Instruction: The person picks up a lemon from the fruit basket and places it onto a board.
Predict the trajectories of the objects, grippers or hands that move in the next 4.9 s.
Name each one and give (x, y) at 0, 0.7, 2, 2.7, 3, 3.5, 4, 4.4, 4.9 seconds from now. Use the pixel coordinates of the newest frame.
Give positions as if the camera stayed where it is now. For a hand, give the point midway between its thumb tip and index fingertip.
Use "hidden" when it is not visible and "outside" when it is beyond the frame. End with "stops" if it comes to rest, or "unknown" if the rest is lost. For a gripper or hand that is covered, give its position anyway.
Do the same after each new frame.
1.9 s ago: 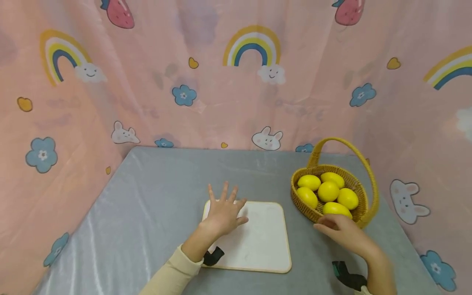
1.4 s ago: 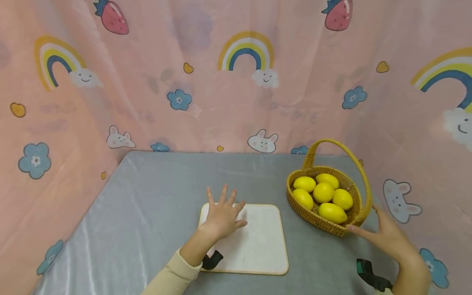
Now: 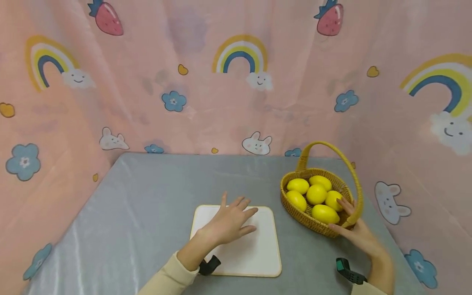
yellow lemon: (296, 200) (296, 200) hidden (300, 199) (272, 202) (261, 216) (262, 215) (263, 218) (263, 221)
left hand: (263, 218) (288, 201) unknown

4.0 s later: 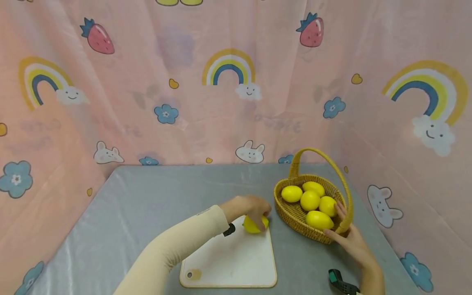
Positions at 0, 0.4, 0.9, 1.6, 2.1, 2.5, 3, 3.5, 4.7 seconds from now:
yellow lemon: (319, 220) (319, 220) (319, 220) (319, 220) (319, 220) (319, 220) (319, 221) (313, 222) (273, 210)
left hand: (269, 224) (270, 225) (271, 229) (295, 206) (324, 208) (332, 213) (337, 222) (333, 227) (285, 211)

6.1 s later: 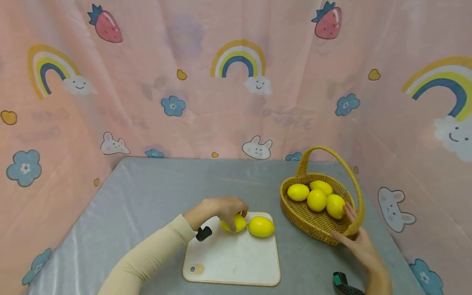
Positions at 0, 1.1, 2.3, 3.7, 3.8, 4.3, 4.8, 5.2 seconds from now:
yellow lemon: (298, 192) (298, 192) (299, 193) (298, 193) (298, 190) (279, 183) (220, 196) (207, 215)
left hand: (247, 224) (252, 218) (319, 189) (310, 196) (312, 194) (293, 185) (235, 198) (218, 215)

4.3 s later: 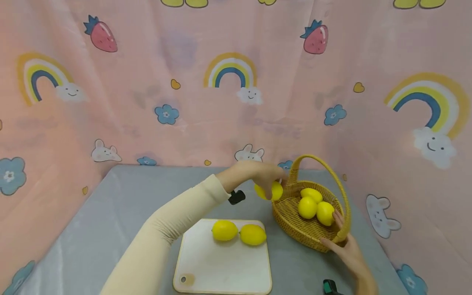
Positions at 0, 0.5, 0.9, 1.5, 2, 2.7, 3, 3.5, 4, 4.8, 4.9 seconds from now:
yellow lemon: (269, 190) (212, 204) (198, 223) (196, 228) (196, 230) (198, 228) (200, 226) (200, 223) (201, 219) stops
left hand: (283, 192) (226, 205) (210, 223) (209, 229) (210, 231) (212, 230) (214, 228) (215, 225) (216, 220) (268, 197) (286, 197)

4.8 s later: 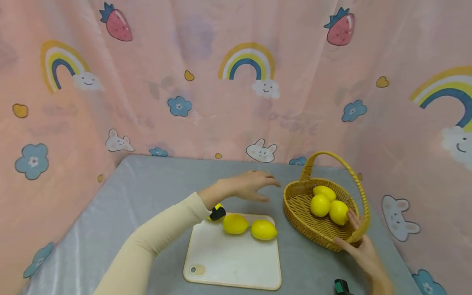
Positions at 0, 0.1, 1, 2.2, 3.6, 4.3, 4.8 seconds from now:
yellow lemon: (320, 206) (320, 206) (320, 207) (318, 209) (289, 208) (261, 254) (262, 261)
left hand: (281, 193) (299, 194) (332, 207) (325, 211) (296, 209) (267, 252) (268, 259)

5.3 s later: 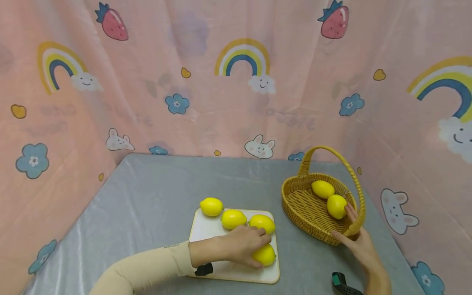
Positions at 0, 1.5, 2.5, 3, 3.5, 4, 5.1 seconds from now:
yellow lemon: (336, 206) (336, 206) (336, 208) (328, 210) (315, 206) (277, 212) (234, 249)
left hand: (270, 253) (345, 193) (353, 196) (345, 204) (329, 206) (286, 213) (242, 248)

